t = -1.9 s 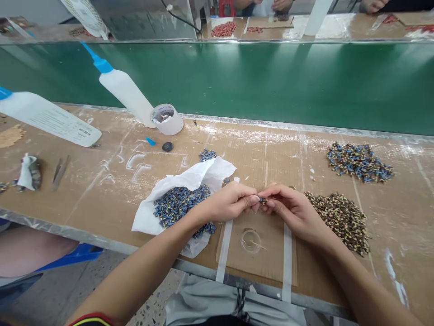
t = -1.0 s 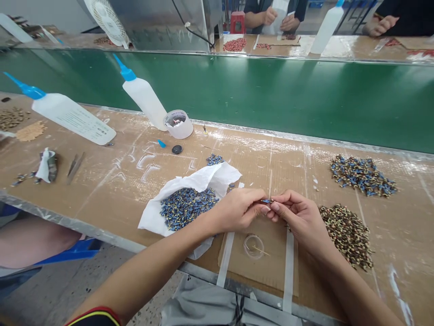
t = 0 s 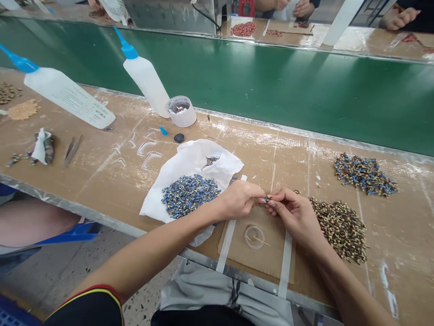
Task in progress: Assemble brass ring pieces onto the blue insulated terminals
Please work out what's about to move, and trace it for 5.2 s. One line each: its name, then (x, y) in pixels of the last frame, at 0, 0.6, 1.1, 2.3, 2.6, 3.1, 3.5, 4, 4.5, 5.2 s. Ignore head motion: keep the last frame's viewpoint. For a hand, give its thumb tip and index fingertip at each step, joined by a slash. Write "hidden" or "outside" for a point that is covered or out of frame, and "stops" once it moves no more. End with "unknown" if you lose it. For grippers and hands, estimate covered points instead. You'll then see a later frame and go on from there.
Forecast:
thin wooden toothpick: (262, 242) (262, 242) (262, 242) (262, 242) (262, 242) (259, 242) (265, 244) (254, 242) (252, 239) (272, 221)
left hand: (256, 200)/(256, 209) (262, 196)/(259, 206) (186, 205)/(192, 194) (196, 193)/(198, 196) (235, 180)/(235, 183) (263, 200)/(266, 200) stops
right hand: (269, 201)/(270, 207) (269, 197)/(267, 201) (374, 170)/(380, 166) (337, 176)/(331, 171) (311, 190)/(302, 183) (265, 246)/(267, 253) (271, 243)/(267, 244) (262, 243)/(252, 248) (255, 234)/(247, 240) (278, 215)/(276, 218)

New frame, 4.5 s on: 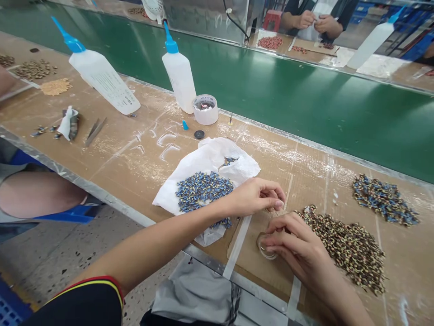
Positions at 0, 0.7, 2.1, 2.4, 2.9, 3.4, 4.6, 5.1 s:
blue insulated terminal: hidden (277, 211) (281, 210) (281, 210) (279, 209) (281, 209) (284, 203) (282, 205)
thin wooden toothpick: (266, 246) (290, 230) (291, 209) (291, 208) (270, 248) stops
right hand: (272, 242)/(264, 246) (300, 225)/(297, 227) (302, 211)/(301, 209) (302, 212)/(303, 209) (277, 251)/(274, 254) (321, 205)/(316, 204) (294, 205)/(291, 203) (290, 207)/(289, 207)

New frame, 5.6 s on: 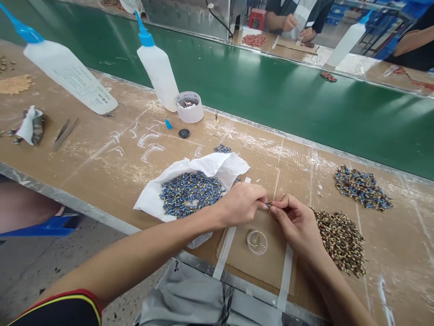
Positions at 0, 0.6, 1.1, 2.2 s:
left hand: (261, 204)/(262, 208) (270, 207)/(272, 203) (270, 202)/(266, 209) (266, 205)/(264, 211)
right hand: (272, 206)/(275, 214) (277, 205)/(277, 207) (278, 203)/(274, 201) (279, 202)/(274, 207)

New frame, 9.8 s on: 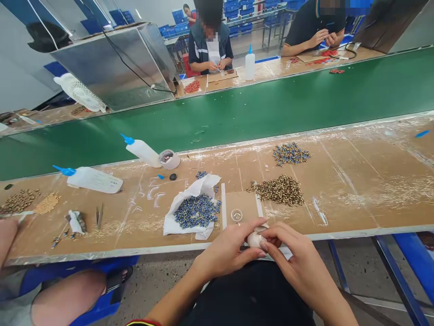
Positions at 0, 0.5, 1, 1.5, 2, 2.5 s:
white earbud case: (256, 240) (265, 246) (268, 250) (262, 244) (263, 244) (273, 271)
left hand: (265, 254)/(267, 220) (262, 236)/(271, 226) (273, 238)/(273, 240) (264, 235)/(267, 237) (260, 233)/(264, 235) (266, 272)/(273, 254)
right hand: (265, 241)/(261, 244) (274, 231)/(265, 233) (272, 238)/(263, 240) (271, 241)/(260, 229) (274, 243)/(262, 230) (272, 280)/(269, 256)

